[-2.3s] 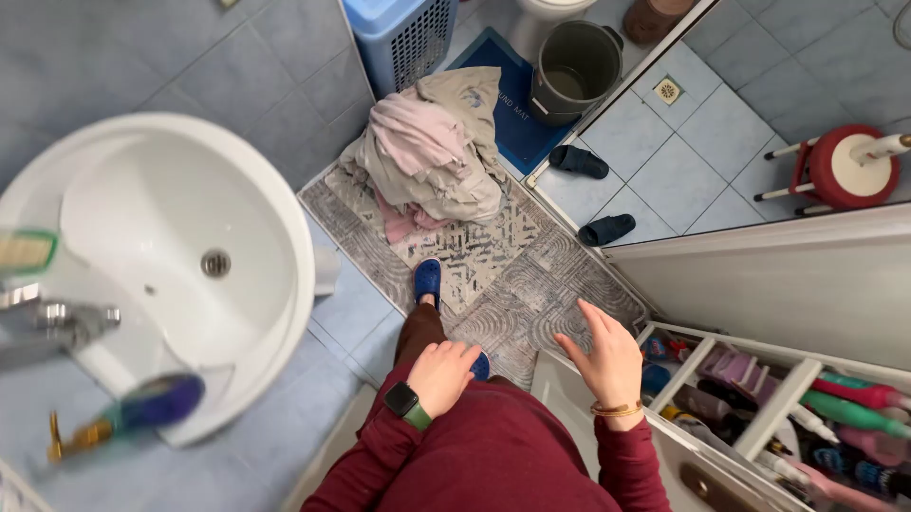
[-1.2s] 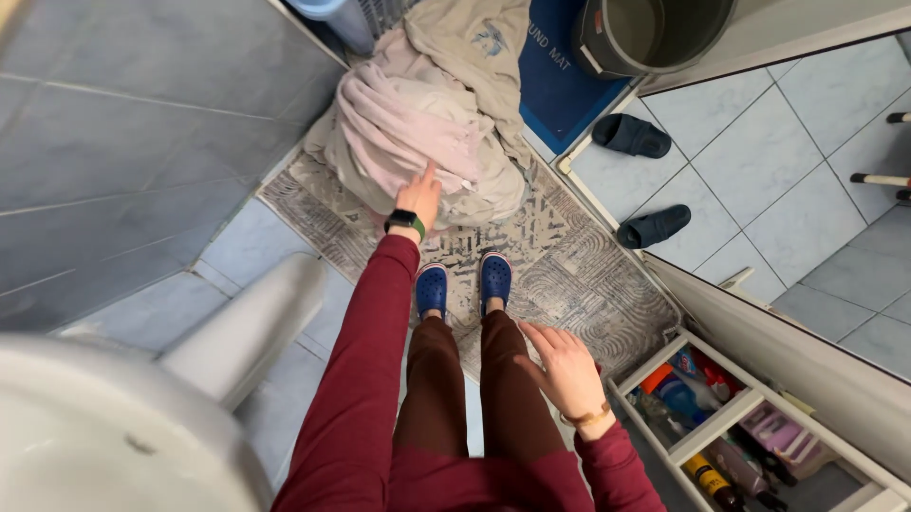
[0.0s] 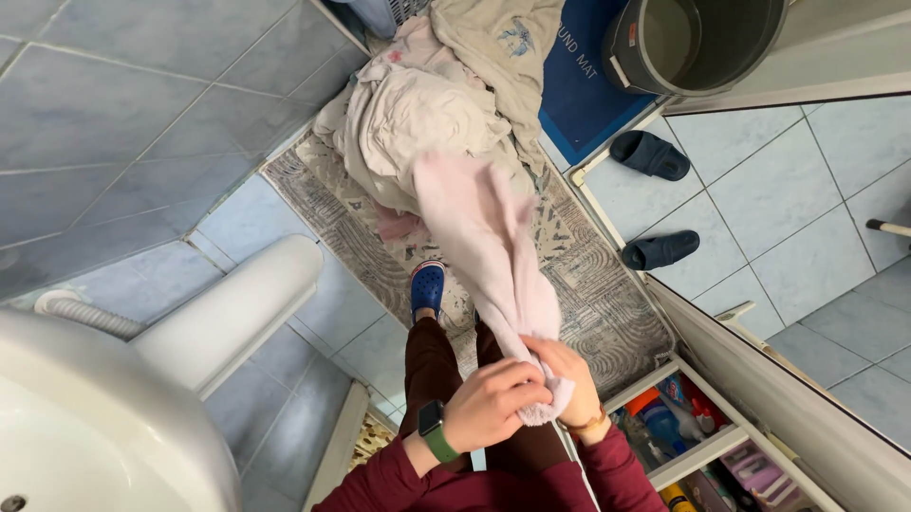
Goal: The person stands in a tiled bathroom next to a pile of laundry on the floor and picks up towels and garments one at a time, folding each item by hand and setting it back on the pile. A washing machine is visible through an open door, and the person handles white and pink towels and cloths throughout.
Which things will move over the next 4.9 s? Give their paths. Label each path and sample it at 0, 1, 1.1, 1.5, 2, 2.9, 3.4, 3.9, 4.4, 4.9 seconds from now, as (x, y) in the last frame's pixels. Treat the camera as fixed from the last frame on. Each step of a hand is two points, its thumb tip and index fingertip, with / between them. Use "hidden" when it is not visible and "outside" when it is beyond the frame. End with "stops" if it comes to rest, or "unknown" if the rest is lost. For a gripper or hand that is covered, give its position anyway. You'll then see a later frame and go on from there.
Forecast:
pale pink towel: (491, 263) (525, 336) (514, 347) (489, 423) (514, 508) outside outside outside outside outside
left hand: (533, 404)/(541, 398) (402, 429)/(386, 412) outside/(366, 500) outside outside outside outside outside outside outside
right hand: (525, 372)/(524, 338) outside/(642, 454) outside outside outside outside outside outside outside outside

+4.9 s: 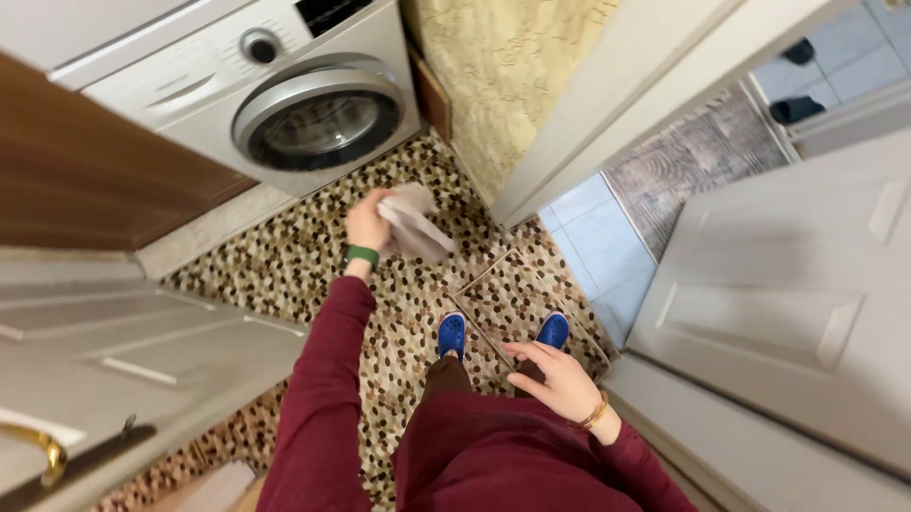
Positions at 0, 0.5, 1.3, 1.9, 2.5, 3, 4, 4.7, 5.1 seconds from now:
pale pink towel: (414, 223) (405, 207) stops
left hand: (383, 205)/(392, 191) (535, 298)/(536, 290) (723, 267)/(722, 261) (796, 122)/(796, 119) outside outside outside outside outside
right hand: (512, 377)/(507, 346) (590, 372)/(590, 343) (745, 318)/(748, 293) (796, 158)/(795, 139) outside outside outside outside outside

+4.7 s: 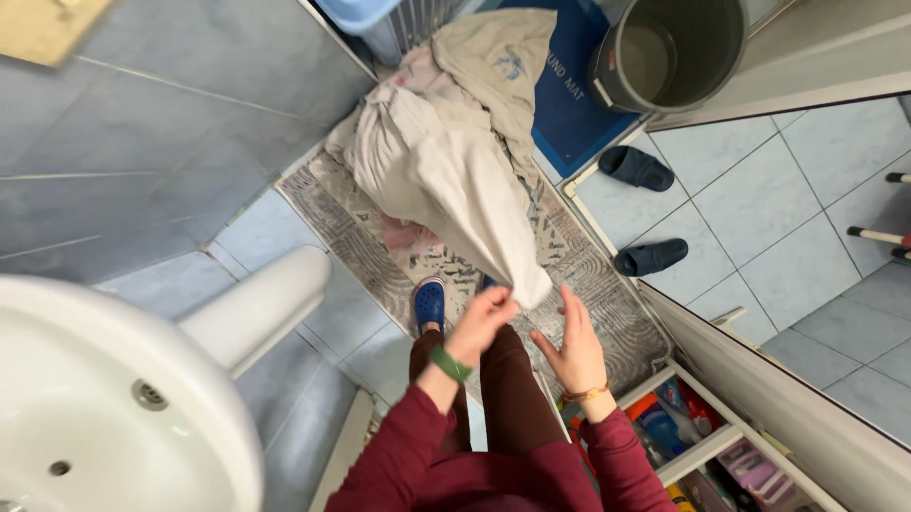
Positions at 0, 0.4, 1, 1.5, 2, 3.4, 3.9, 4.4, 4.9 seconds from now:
thin white cloth: (477, 206) (555, 457) outside outside outside outside outside outside outside
left hand: (514, 304)/(522, 298) (543, 452)/(553, 444) outside outside outside outside outside outside outside
right hand: (531, 334)/(558, 289) (542, 459)/(564, 421) outside outside outside outside outside outside outside

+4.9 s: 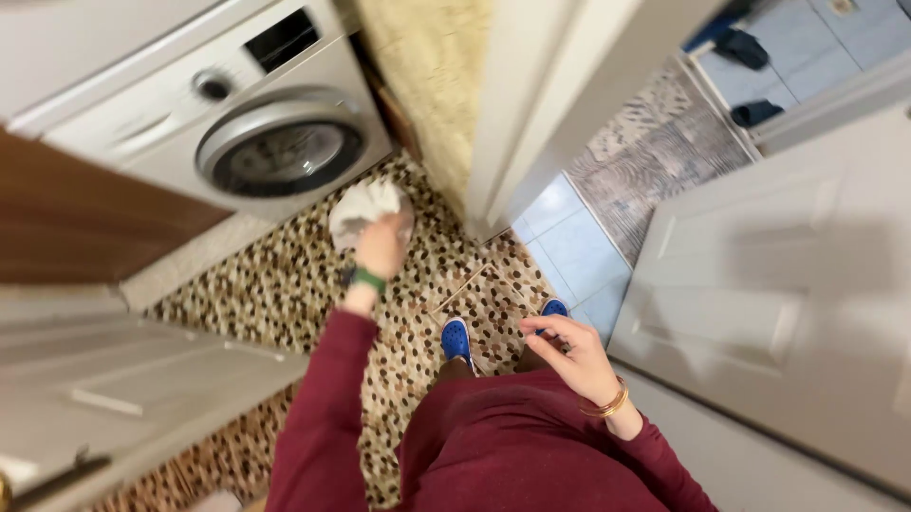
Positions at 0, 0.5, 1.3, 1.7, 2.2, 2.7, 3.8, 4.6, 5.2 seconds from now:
thin white cloth: (364, 210) (479, 196) stops
white garment: (612, 12) (612, 12) (612, 12) (612, 12) (612, 12) (612, 12) outside outside outside
left hand: (401, 229)/(410, 217) (597, 330)/(609, 315) (741, 202)/(745, 195) (776, 42)/(779, 36) outside outside outside outside outside
right hand: (531, 337)/(526, 321) (646, 315)/(640, 298) (732, 205)/(726, 196) (785, 46)/(780, 40) outside outside outside outside outside

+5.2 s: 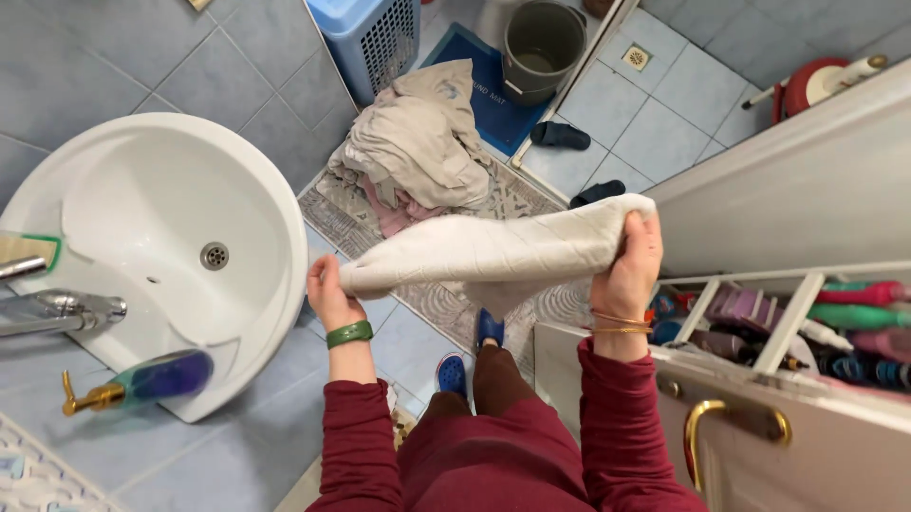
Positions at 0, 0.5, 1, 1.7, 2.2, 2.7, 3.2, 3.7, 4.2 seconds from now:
white garment: (491, 250) (573, 415) outside outside outside outside hidden hidden hidden
left hand: (329, 260)/(325, 260) outside/(576, 461) outside outside outside outside outside (568, 507)/(570, 485) (478, 192)/(476, 176)
right hand: (629, 216)/(614, 205) outside outside outside outside outside outside (591, 503)/(582, 470) (521, 190)/(515, 176)

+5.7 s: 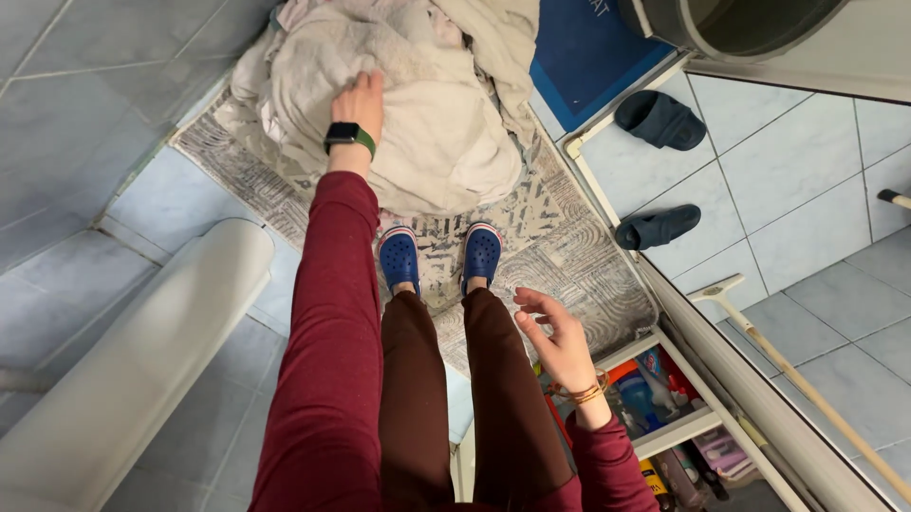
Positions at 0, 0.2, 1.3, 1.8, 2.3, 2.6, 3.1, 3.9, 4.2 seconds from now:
cream towel: (406, 114) (405, 114) (447, 318) (476, 419) outside outside outside outside outside
left hand: (372, 99)/(379, 79) (381, 130)/(385, 115) outside outside outside outside unknown
right hand: (519, 316)/(520, 293) (519, 318)/(520, 294) (616, 466)/(606, 443) outside outside outside outside outside outside

